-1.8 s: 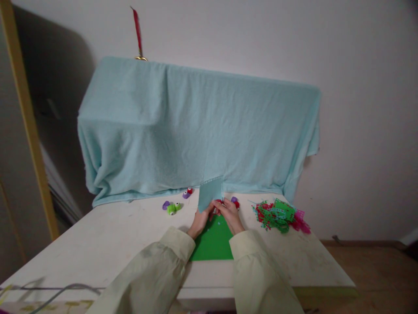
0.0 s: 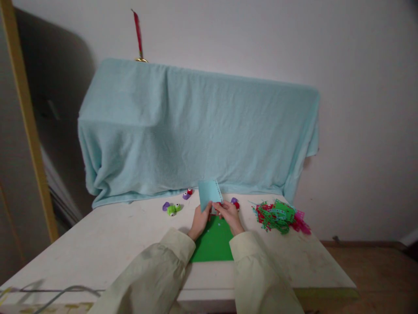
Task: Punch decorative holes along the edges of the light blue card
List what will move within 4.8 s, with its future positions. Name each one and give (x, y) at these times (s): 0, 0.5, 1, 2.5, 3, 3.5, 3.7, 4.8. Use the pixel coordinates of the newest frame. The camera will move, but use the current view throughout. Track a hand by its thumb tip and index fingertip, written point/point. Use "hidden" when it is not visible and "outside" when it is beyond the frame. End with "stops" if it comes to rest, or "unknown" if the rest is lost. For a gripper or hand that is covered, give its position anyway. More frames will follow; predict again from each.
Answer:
light blue card: (210, 194) (205, 192) (206, 192) (196, 192) (194, 192) stops
small red craft punch: (219, 209) (222, 206) (227, 202) (212, 220) (216, 214) (226, 205) (215, 218) (213, 215)
left hand: (212, 204)/(211, 214) (209, 201)/(209, 211) (208, 201)/(209, 212) (203, 199)/(202, 205) stops
right hand: (215, 205)/(215, 206) (220, 201)/(219, 202) (230, 196)/(227, 199) (211, 210)/(205, 219) (215, 205)/(210, 216) (226, 197)/(219, 203) (214, 205)/(208, 214) (212, 206)/(207, 213)

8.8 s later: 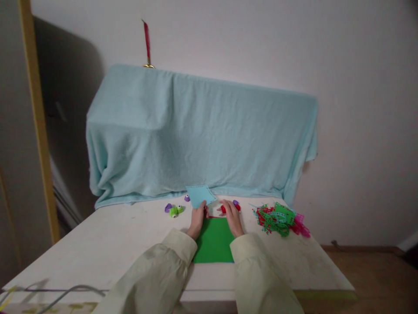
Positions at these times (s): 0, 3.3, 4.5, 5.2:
light blue card: (201, 195) (200, 190) (208, 192) (209, 193)
small red craft punch: (223, 208) (222, 199) (218, 205) (218, 206)
right hand: (226, 202)/(220, 204) (219, 202)/(221, 198) (217, 209)/(218, 202) (216, 210)/(217, 203)

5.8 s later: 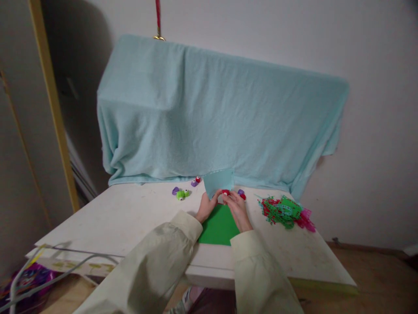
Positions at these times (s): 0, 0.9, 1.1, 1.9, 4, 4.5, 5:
light blue card: (219, 181) (221, 181) (222, 180) (226, 186) (228, 192) (225, 190) (225, 189)
small red craft punch: (225, 193) (225, 194) (225, 194) hidden hidden hidden (239, 199)
left hand: (220, 192)/(218, 200) (219, 192)/(218, 203) (220, 193)/(219, 204) (225, 195)/(223, 206) stops
right hand: (224, 196)/(225, 194) (224, 196)/(224, 197) (224, 195)/(224, 196) (228, 192)/(229, 201) unknown

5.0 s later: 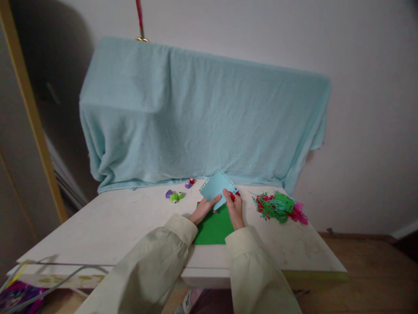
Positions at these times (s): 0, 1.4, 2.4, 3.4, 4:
light blue card: (218, 188) (211, 184) (210, 185) (214, 188) (214, 188)
small red craft punch: (232, 197) hidden (224, 194) (222, 194) (221, 195)
left hand: (221, 196)/(219, 204) (214, 190)/(214, 198) (214, 190)/(214, 193) (212, 193)/(212, 196) (211, 194)/(213, 195)

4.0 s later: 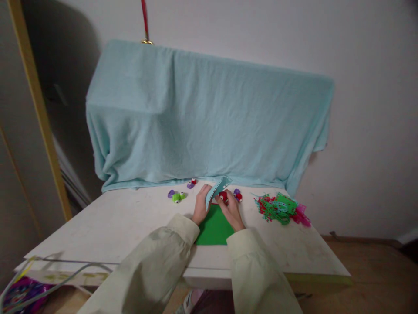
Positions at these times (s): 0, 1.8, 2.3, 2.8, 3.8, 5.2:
light blue card: (216, 188) (219, 186) (219, 187) (218, 187) (217, 188) (206, 182)
left hand: (213, 194)/(215, 195) (218, 194)/(218, 193) (219, 195)/(218, 199) (219, 194)/(218, 195) (216, 192)/(221, 195) (211, 189)/(209, 186)

